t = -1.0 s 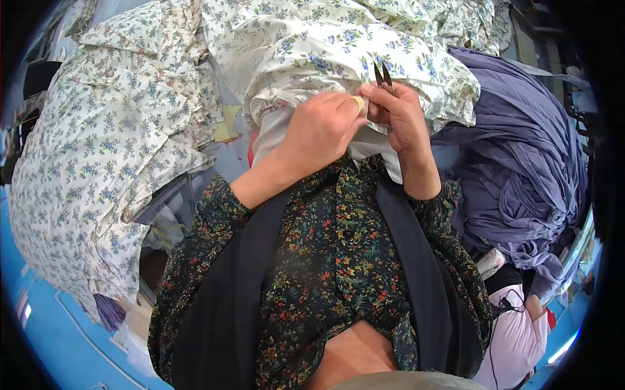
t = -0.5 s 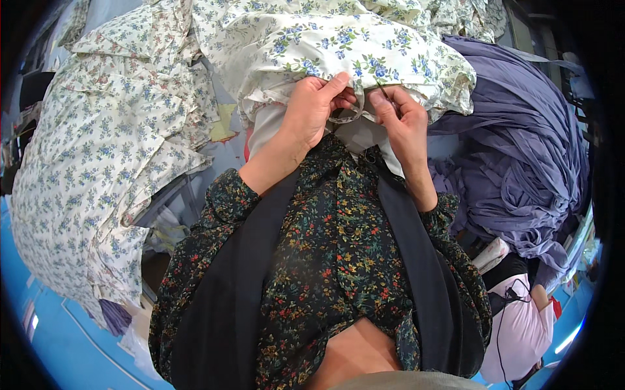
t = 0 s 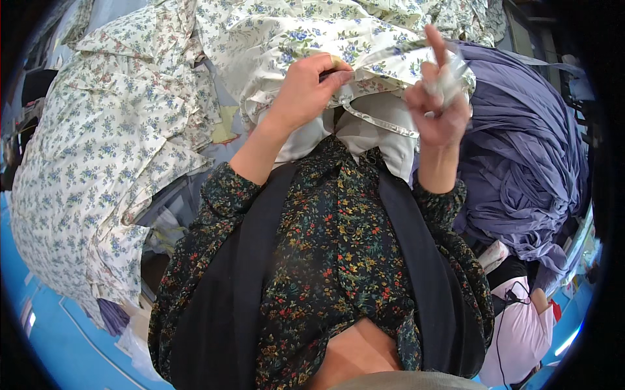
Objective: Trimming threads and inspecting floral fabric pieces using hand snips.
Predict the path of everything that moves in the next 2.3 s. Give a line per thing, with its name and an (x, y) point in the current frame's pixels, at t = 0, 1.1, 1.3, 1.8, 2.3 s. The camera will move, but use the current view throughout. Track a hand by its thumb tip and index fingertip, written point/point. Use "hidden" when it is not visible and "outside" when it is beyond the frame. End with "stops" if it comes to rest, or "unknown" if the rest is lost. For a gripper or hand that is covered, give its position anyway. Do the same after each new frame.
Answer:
black thread snips: hidden (363, 83) (366, 85) (390, 95) (398, 116)
white and blue floral garment with straps: (347, 44) (345, 45) (345, 45) (348, 57) (356, 54)
left hand: (347, 79)/(348, 73) (344, 75)/(348, 75) (345, 75)/(349, 75) (341, 115)/(350, 118) (363, 88)/(364, 79)
right hand: (435, 80)/(412, 55) (363, 87)/(372, 82) (369, 85)/(376, 85) (373, 110)/(371, 102) (383, 120)/(380, 117)

